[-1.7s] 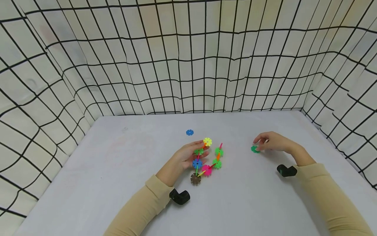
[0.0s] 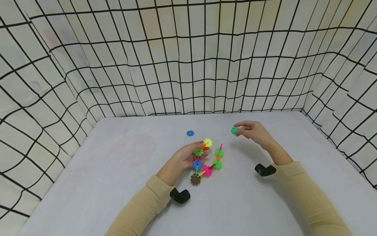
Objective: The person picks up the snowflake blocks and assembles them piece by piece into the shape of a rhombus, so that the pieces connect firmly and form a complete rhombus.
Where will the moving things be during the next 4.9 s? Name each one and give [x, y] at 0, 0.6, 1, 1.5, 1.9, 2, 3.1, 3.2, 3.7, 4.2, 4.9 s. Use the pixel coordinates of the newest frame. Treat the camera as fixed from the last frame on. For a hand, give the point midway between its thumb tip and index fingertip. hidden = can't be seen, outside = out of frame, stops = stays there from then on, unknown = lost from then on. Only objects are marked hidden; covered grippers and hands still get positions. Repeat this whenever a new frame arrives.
green snowflake block: [235, 131] [217, 134] [214, 137] [213, 139] [211, 141] [211, 141] [208, 142] [208, 142] [204, 143] stops
right hand: [227, 129] [211, 132] [209, 136] [207, 139] [207, 140] [207, 141] [201, 132] [199, 130] [190, 131] [185, 133] [185, 133]

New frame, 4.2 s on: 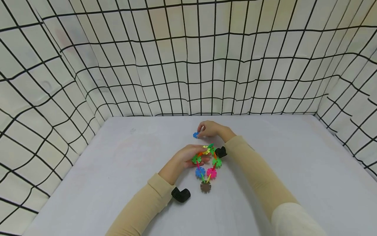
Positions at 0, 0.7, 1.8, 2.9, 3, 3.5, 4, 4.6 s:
blue snowflake block: [197, 135] [196, 135] [212, 134] [211, 137] stops
right hand: [191, 134] [192, 135] [207, 132] [205, 135] [205, 135] [205, 136] [205, 137] [209, 136]

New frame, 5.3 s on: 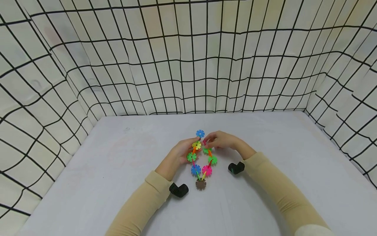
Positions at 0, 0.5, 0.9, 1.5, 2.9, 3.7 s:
left hand: [194, 139] [190, 137] [191, 134] [193, 134] [191, 141] [189, 149]

